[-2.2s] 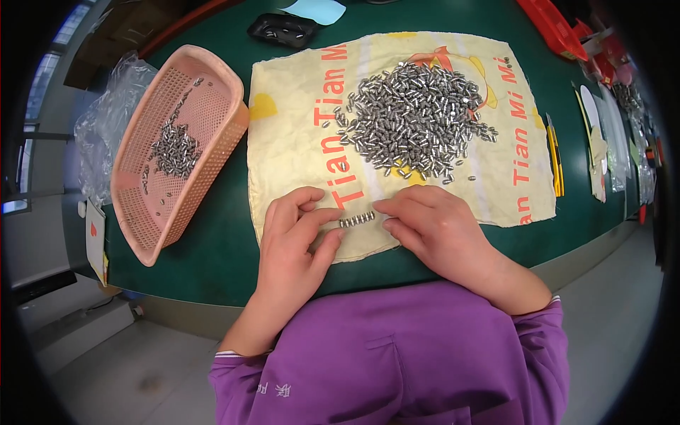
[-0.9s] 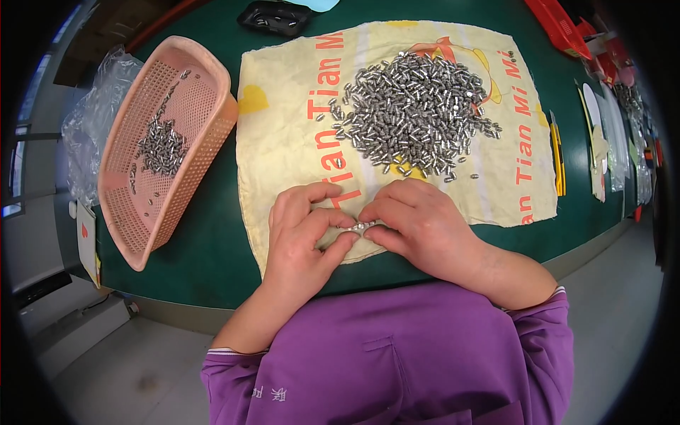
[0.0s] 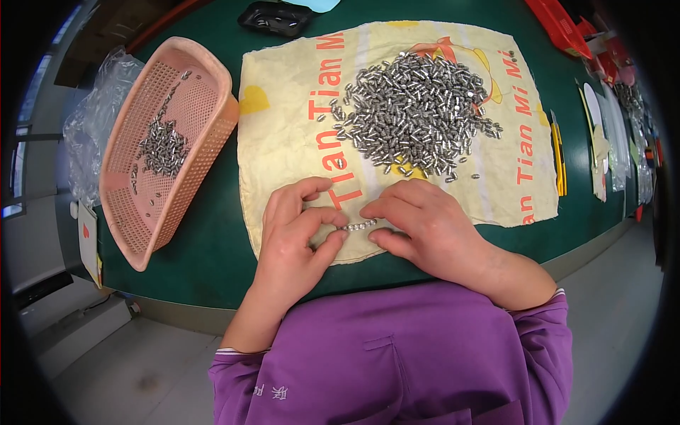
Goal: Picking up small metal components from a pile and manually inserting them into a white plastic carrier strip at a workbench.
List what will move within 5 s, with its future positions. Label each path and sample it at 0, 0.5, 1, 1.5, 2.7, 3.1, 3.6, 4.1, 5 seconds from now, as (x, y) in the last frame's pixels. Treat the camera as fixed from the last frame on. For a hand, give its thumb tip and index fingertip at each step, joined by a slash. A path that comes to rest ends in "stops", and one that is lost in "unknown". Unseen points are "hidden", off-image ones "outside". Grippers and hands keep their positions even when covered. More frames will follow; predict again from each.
small bunch of silver metal pellets: (351, 227) (352, 228) (348, 228) (348, 227) (326, 221) (299, 216) (312, 217) (338, 233) hidden
small bunch of silver metal pellets: (369, 223) (368, 224) (368, 224) (368, 223) (376, 208) (402, 182) (376, 204) hidden hidden
left hand: (335, 234)/(338, 219) (338, 236)/(339, 217) (332, 233)/(332, 220) (333, 237)/(333, 223) (324, 227)/(326, 206) (286, 210)/(299, 201) (303, 215)/(312, 197) (323, 204)/(353, 198) (347, 157)/(340, 105)
right hand: (379, 237)/(372, 216) (378, 237)/(371, 215) (378, 237)/(371, 215) (380, 235)/(371, 214) (376, 214)/(371, 208) (407, 172)/(394, 177) (378, 208)/(375, 196) (360, 248)/(350, 233) (392, 159)/(388, 133)

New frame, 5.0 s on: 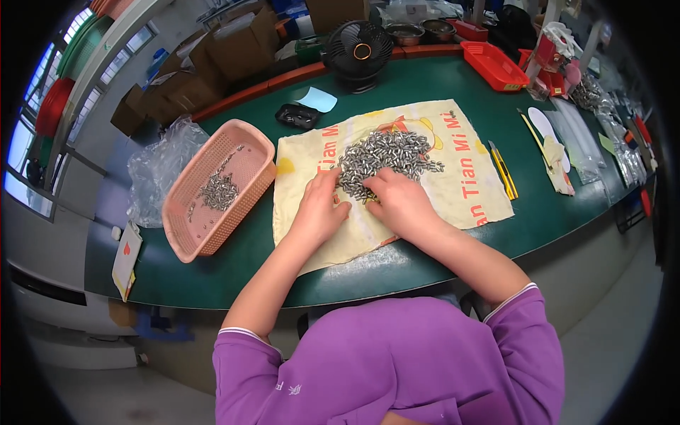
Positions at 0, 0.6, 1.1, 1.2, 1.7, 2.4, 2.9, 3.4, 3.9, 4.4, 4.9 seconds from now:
row of silver metal pellets: hidden (348, 214) (344, 225) (344, 225) (347, 229) hidden hidden (356, 226) (354, 231) stops
left hand: (346, 205)/(339, 171) (345, 225)/(345, 204) (345, 233)/(344, 221) (343, 235)/(344, 221) (347, 234)/(344, 228) (358, 227)/(349, 224) (367, 225)/(363, 219) (351, 232)/(347, 222) (345, 239)/(345, 229) (346, 243)/(342, 231) (343, 244)/(342, 233)
right hand: (373, 202)/(369, 184) (365, 216)/(356, 206) (365, 226)/(358, 218) (364, 227)/(357, 219) (360, 232)/(359, 224) (369, 225)/(365, 218) (378, 223)/(373, 217) (372, 228)/(361, 215) (368, 234)/(362, 224) (364, 236)/(362, 227) (364, 239)/(363, 230)

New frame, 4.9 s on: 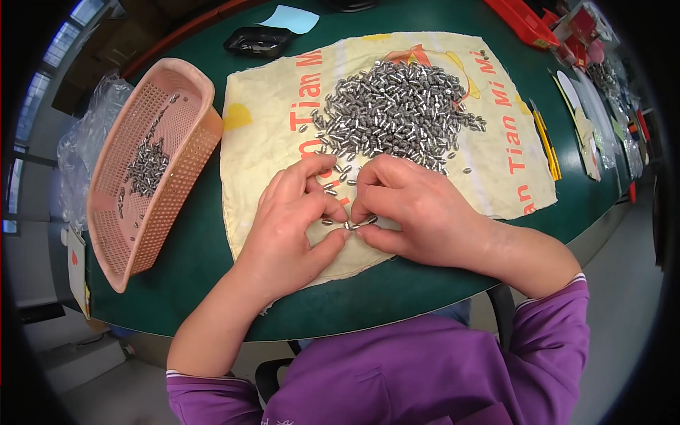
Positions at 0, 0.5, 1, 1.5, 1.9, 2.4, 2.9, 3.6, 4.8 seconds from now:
left hand: (333, 236)/(333, 221) (334, 237)/(331, 220) (316, 232)/(317, 219) (333, 242)/(322, 230) (331, 238)/(327, 221) (327, 235)/(332, 219) (330, 236)/(330, 220) (312, 223)/(314, 208) (322, 237)/(316, 222)
right hand: (369, 231)/(368, 218) (367, 232)/(370, 219) (381, 219)/(382, 212) (373, 230)/(381, 219) (372, 233)/(367, 215) (384, 214)/(376, 200) (390, 213)/(381, 198) (385, 216)/(377, 208) (386, 213)/(368, 205)

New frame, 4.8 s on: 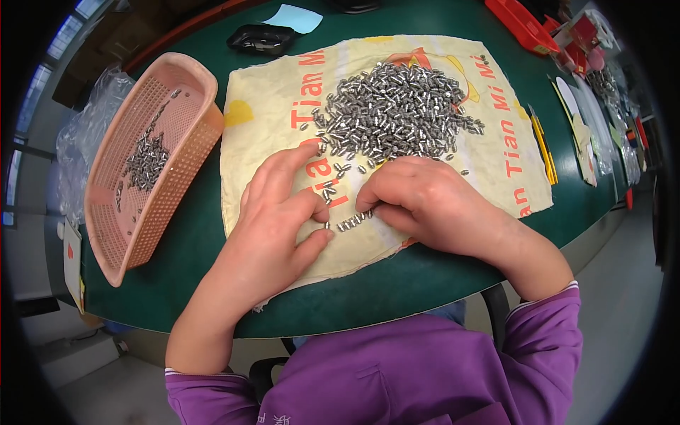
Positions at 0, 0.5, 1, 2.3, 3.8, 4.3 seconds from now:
left hand: (321, 234)/(316, 219) (331, 239)/(319, 223) (331, 241)/(321, 221) (317, 237)/(312, 229) (333, 245)/(320, 224) (332, 244)/(317, 220)
right hand: (384, 212)/(367, 204) (380, 216)/(358, 205) (383, 216)/(359, 206) (395, 212)/(384, 210) (384, 222)/(375, 206) (385, 221)/(378, 210)

